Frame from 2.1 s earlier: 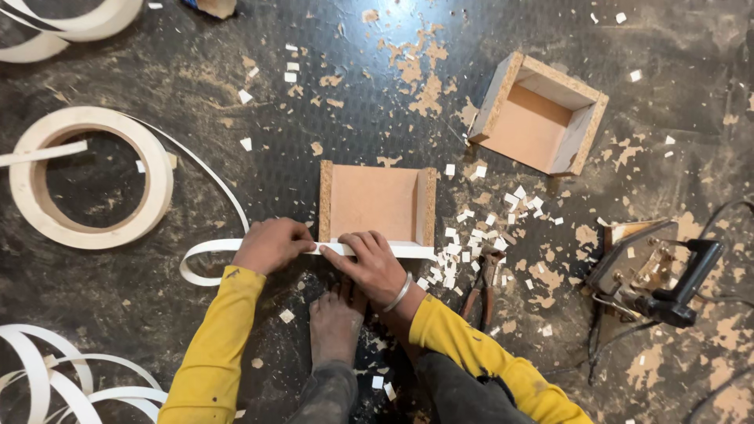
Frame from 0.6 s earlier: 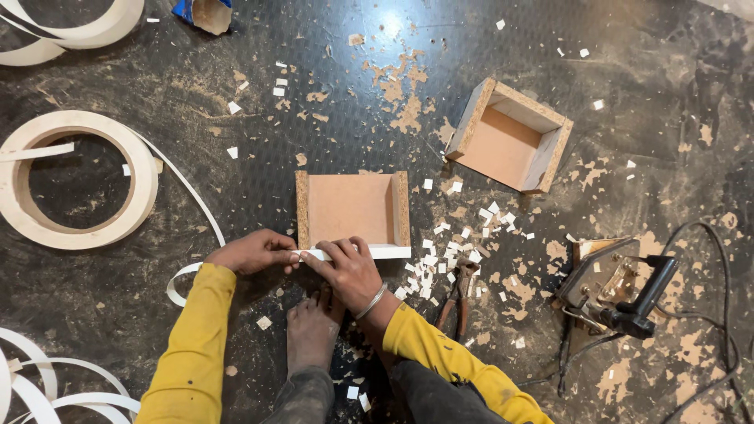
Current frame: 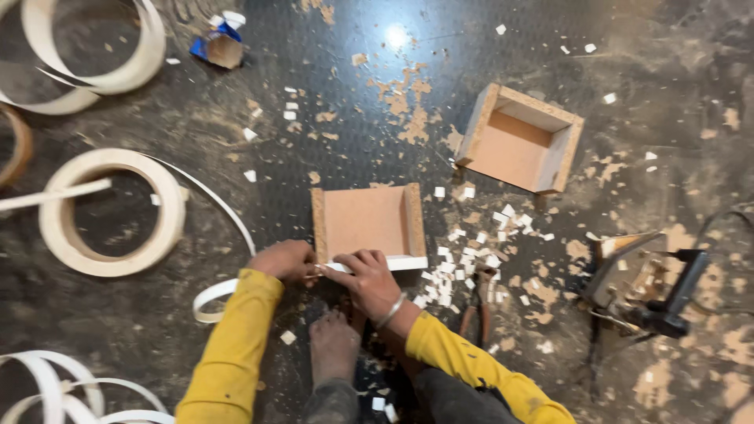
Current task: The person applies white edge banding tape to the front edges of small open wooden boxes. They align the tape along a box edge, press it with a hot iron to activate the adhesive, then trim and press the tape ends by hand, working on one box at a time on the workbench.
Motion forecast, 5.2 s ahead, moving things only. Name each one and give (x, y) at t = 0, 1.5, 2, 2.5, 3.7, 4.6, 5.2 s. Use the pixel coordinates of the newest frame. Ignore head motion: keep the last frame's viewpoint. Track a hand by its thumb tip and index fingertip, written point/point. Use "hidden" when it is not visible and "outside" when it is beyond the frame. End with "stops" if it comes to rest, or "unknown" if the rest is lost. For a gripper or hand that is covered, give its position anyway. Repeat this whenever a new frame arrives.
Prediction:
small open wooden box: (369, 227) (369, 227) (378, 222) (405, 209) (402, 215) stops
long white edge banding strip: (224, 289) (300, 297) (326, 282) (297, 223) (290, 320) (254, 279) (244, 303)
left hand: (316, 274)/(308, 280) (311, 273)/(299, 269) (326, 238)/(318, 233) (326, 274)/(320, 265) (280, 343)/(272, 322) (353, 327)/(356, 309) (351, 337)/(362, 316)
right hand: (346, 285)/(320, 264) (438, 261)/(447, 234) (444, 270)/(427, 247) (393, 271)/(396, 255) (434, 295)/(435, 280) (475, 282)/(478, 267) (435, 316)/(437, 299)

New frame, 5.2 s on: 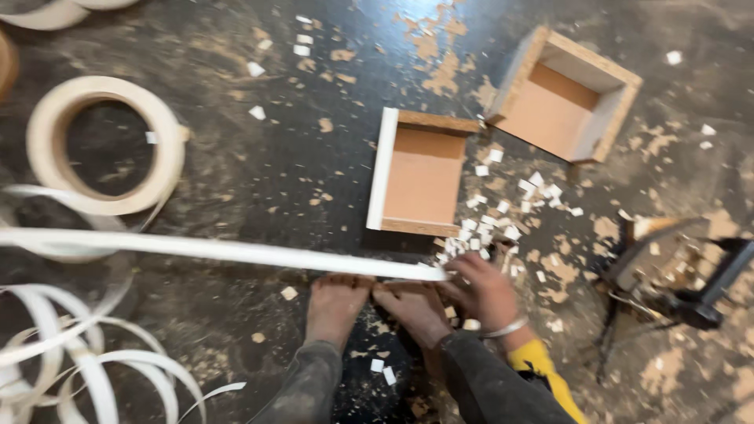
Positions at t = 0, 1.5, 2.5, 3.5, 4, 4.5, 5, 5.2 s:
small open wooden box: (422, 172) (422, 172) (381, 172) (388, 174) (388, 172) (387, 173) stops
electric iron with black handle: (674, 277) (674, 277) (674, 277) (669, 275) (507, 259) (474, 243) (443, 242) (435, 244)
long white edge banding strip: (247, 253) (302, 228) (275, 249) (276, 245) (269, 246) (259, 247) (241, 249) (239, 250)
left hand: (355, 297)/(367, 276) (420, 244)/(422, 228) (394, 242)/(391, 227) (393, 238)/(397, 228) (393, 236)/(398, 228) (386, 244)/(380, 230) (357, 247)/(356, 236) (354, 246)/(350, 242)
right hand: (445, 283)/(448, 266) (445, 247)/(452, 230) (432, 236)/(434, 222) (395, 307)/(381, 293) (507, 261)/(516, 246) (449, 238)/(473, 233) (412, 243)/(438, 231) (401, 246)/(428, 231)

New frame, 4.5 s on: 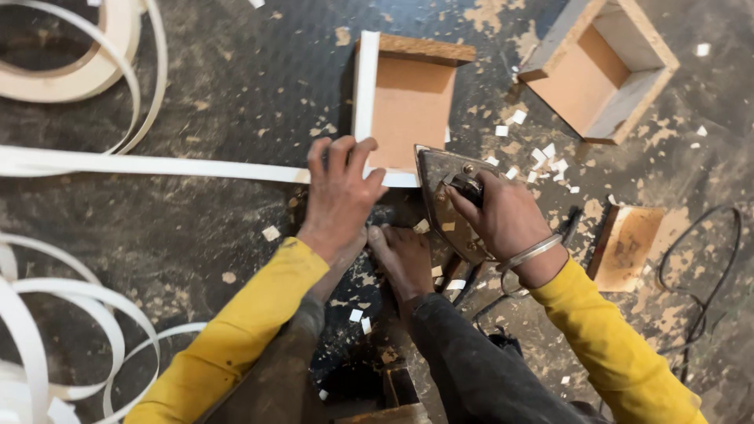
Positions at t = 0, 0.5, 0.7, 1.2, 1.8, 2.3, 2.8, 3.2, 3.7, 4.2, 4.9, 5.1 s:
small open wooden box: (409, 111) (407, 110) (407, 110) (407, 110) (407, 110) (407, 110) (407, 110) (407, 110) (407, 110) (407, 110) (394, 120) (389, 127)
electric iron with black handle: (465, 203) (438, 197) (431, 198) (396, 180) (432, 195) (450, 198) (439, 200) (436, 196) (370, 186) (438, 195) (589, 239) (640, 245)
long white edge banding strip: (236, 171) (210, 170) (204, 170) (193, 167) (202, 177) (199, 173) (215, 179) (203, 219) (72, 248) (88, 244) (149, 217) (149, 217)
left hand: (382, 190)/(379, 174) (351, 189)/(354, 177) (347, 187)/(344, 182) (328, 186)/(326, 179) (333, 194)/(337, 177) (351, 178)/(338, 176) (353, 187)/(346, 182) (318, 176)/(314, 175) (195, 183)/(183, 186) (197, 183)/(181, 189) (373, 199)/(384, 178) (368, 207)/(379, 187)
right hand: (454, 195)/(476, 194) (416, 195)/(443, 185) (405, 196)/(435, 184) (362, 192)/(398, 183) (408, 194)/(432, 170) (434, 195)/(461, 193) (426, 202)/(453, 197) (413, 204)/(442, 201) (328, 221)/(350, 193) (418, 216)/(435, 196) (653, 216)/(648, 235) (607, 200)/(607, 204)

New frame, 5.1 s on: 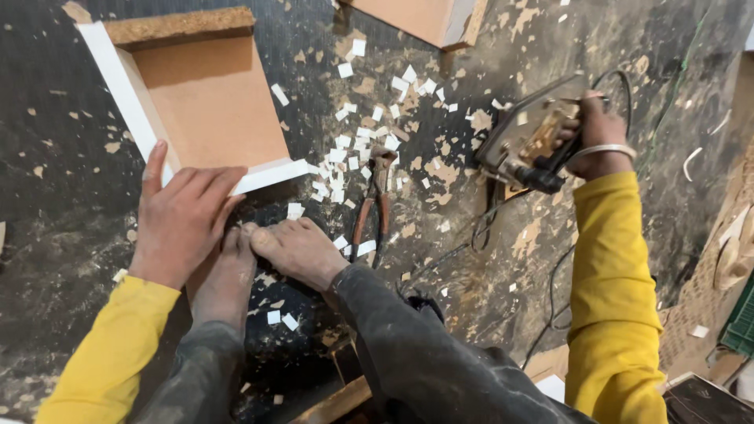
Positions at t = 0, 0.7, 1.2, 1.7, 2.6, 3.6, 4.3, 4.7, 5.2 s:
small open wooden box: (194, 104) (205, 117) (206, 124) (210, 131) (187, 85) (188, 101) (187, 101) (196, 98) (185, 82)
electric iron with black handle: (540, 135) (541, 159) (550, 171) (543, 153) stops
left hand: (238, 197)/(240, 171) (235, 197)/(235, 178) (233, 196)/(233, 177) (245, 199)/(235, 177) (195, 125)/(150, 82) (148, 127)/(119, 91) (159, 123)/(118, 88) (158, 121)/(118, 91) (106, 108)/(110, 100)
right hand: (475, 105)/(479, 108) (266, 237)/(259, 234) (266, 231)/(255, 235) (258, 237)/(256, 247) (231, 124)/(232, 82) (292, 143)/(293, 155) (297, 152)/(304, 151) (370, 124)/(378, 128) (182, 139)/(194, 121)

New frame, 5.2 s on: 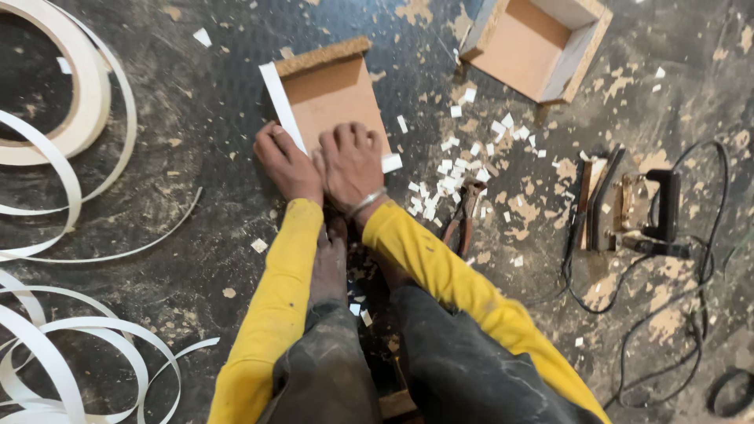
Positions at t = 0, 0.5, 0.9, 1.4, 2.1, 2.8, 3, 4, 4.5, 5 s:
small open wooden box: (332, 112) (344, 115) (338, 63) (339, 59) (361, 84) stops
electric iron with black handle: (636, 206) (636, 206) (636, 206) (636, 206) (636, 206) (636, 206) (636, 206) (636, 206) (631, 206) (597, 210)
long white edge banding strip: (124, 253) (124, 253) (124, 253) (124, 253) (98, 255) (220, 171) (227, 166) (234, 157) (242, 158) (243, 158)
left hand: (275, 124)/(275, 119) (310, 107)/(292, 108) (368, 164)/(365, 160) (304, 188)/(307, 182) (228, 189)/(198, 165) (375, 162)/(371, 144) (366, 165)/(366, 149) (357, 162)/(362, 150) stops
right hand: (316, 154)/(327, 142) (367, 146)/(371, 129) (409, 20)/outside (276, 108)/(290, 77) (366, 148)/(362, 140) (408, 162)/(412, 146) (404, 163)/(407, 149) (378, 216)/(372, 197) (368, 251)/(358, 233) (521, 182)/(532, 168)

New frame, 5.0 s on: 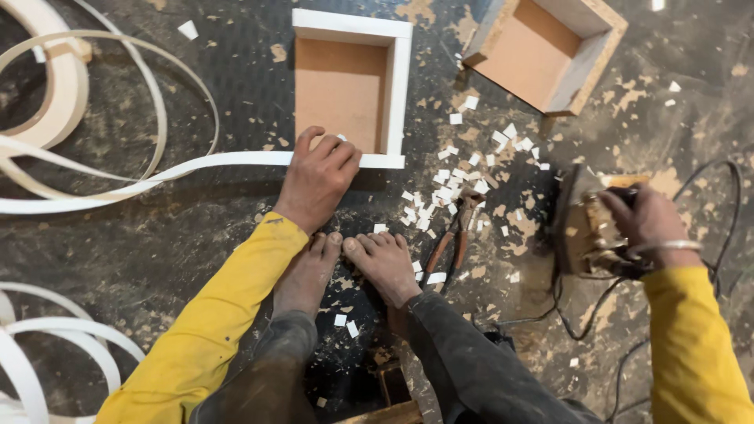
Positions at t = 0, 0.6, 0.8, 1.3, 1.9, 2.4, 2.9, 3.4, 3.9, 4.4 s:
electric iron with black handle: (601, 226) (450, 188) (457, 183) (434, 174) (393, 169) (354, 165) (357, 161) (410, 164) (365, 164) (342, 164)
long white edge banding strip: (224, 159) (226, 161) (214, 162) (191, 160) (187, 159) (157, 156) (159, 158) (175, 153) (161, 166) (144, 188)
left hand: (348, 168)/(354, 155) (359, 168)/(363, 157) (355, 169)/(354, 151) (325, 168)/(321, 150) (312, 170)/(305, 148) (277, 170)/(260, 148) (276, 172)/(257, 152) (298, 160)/(285, 153) (288, 155)/(288, 150) (284, 157)/(284, 152)
right hand: (521, 194)/(533, 180) (429, 177)/(465, 168) (428, 171)/(465, 165) (401, 162)/(440, 152) (361, 160)/(396, 149) (317, 154)/(352, 144) (334, 149)/(360, 145) (381, 151)/(418, 139) (339, 155)/(372, 144) (311, 153)/(342, 136)

